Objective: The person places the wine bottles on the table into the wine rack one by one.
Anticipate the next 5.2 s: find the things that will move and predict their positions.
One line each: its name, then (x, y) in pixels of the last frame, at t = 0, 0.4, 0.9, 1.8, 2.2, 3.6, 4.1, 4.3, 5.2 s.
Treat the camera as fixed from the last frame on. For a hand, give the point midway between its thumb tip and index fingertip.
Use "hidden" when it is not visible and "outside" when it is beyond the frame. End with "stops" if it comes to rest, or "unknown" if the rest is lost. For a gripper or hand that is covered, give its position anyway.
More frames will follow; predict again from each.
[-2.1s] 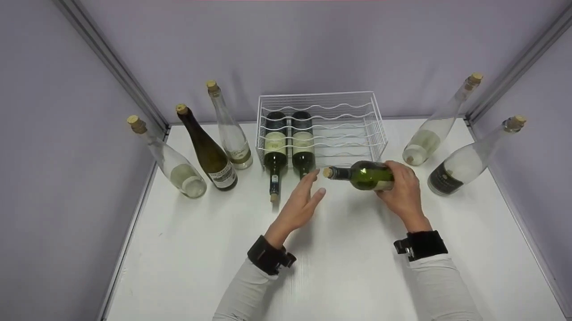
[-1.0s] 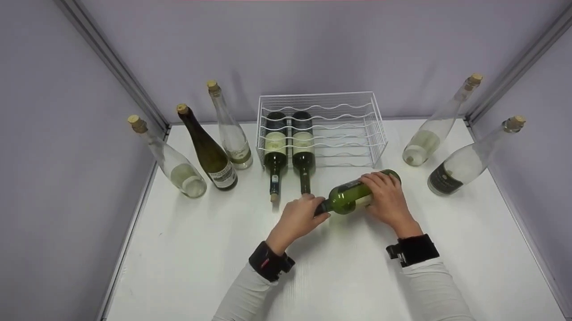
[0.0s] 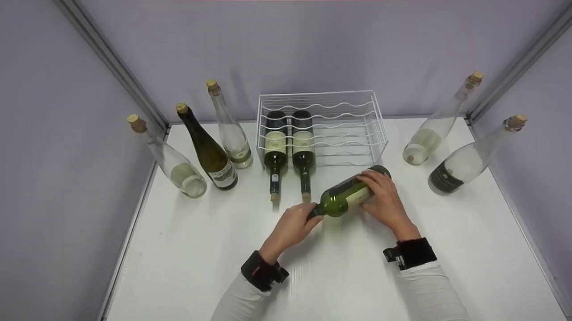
green wine bottle with cream label: (347, 193) (343, 191) (337, 184) (324, 170) (325, 168) (331, 171) (333, 172) (333, 171) (334, 159)
left hand: (319, 216) (316, 218) (312, 213) (312, 198) (316, 194) (331, 206) (338, 209) (335, 208) (338, 196)

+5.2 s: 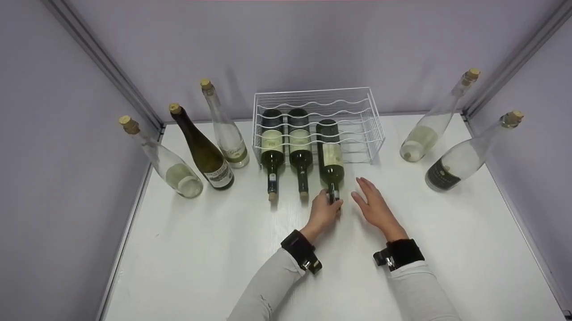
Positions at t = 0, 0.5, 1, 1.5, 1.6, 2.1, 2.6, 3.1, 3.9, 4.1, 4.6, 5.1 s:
green wine bottle with cream label: (331, 158) (330, 153) (328, 148) stops
left hand: (335, 195) (337, 190) (333, 181) (331, 177) (330, 176) (331, 175) (334, 178) (329, 180) (294, 180) (279, 178) (261, 180) (237, 181)

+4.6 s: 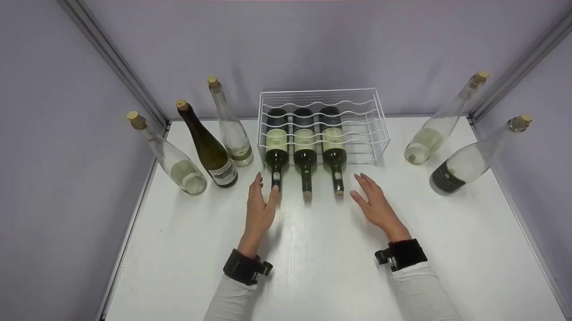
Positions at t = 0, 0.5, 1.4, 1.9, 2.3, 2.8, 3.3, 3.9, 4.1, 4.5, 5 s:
tall tapered olive-brown wine bottle: (209, 151) (209, 151) (209, 151) (210, 150) (210, 151) (217, 153) (231, 159) (254, 168) (262, 174) (272, 179) (279, 185)
left hand: (266, 179) (241, 179) (209, 157) (211, 154) (212, 154) (220, 159) (230, 165) (247, 173) (255, 176) (269, 179) (278, 182)

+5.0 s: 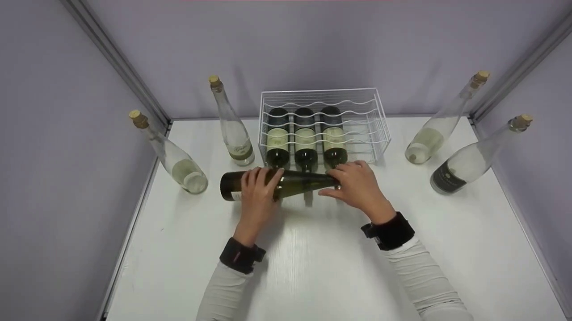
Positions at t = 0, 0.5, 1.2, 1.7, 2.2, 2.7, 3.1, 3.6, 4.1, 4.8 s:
tall tapered olive-brown wine bottle: (280, 184) (290, 186) (303, 185) (324, 176) (346, 180) (373, 180) (391, 182) (391, 179) (388, 175) (372, 164)
left hand: (279, 181) (287, 182) (299, 185) (283, 182) (279, 187) (290, 190) (304, 190) (322, 193) (324, 195) unknown
right hand: (323, 185) (325, 192) (339, 193) (362, 192) (383, 197) (411, 201) (425, 204) (427, 206) (415, 206) (386, 201)

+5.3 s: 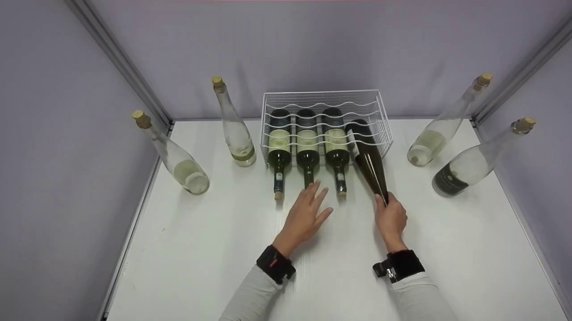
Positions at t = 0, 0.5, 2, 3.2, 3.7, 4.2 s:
tall tapered olive-brown wine bottle: (369, 160) (368, 156) (364, 148) stops
right hand: (378, 196) (373, 193) (366, 181) (369, 181) (369, 182) (382, 177)

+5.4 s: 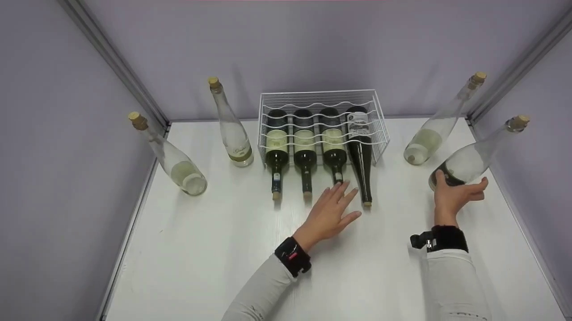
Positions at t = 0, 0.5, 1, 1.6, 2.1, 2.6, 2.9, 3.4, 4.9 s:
clear wine bottle with black label: (471, 160) (471, 160) (472, 160) (463, 164) (445, 162) (424, 162) (414, 165) (389, 172) (374, 179)
left hand: (357, 200) (363, 199) (363, 198) (355, 196) (348, 194) (340, 188) (336, 181) (336, 171) (338, 197)
right hand: (464, 173) (473, 162) (470, 161) (460, 163) (443, 164) (422, 166) (412, 167) (393, 174) (368, 184)

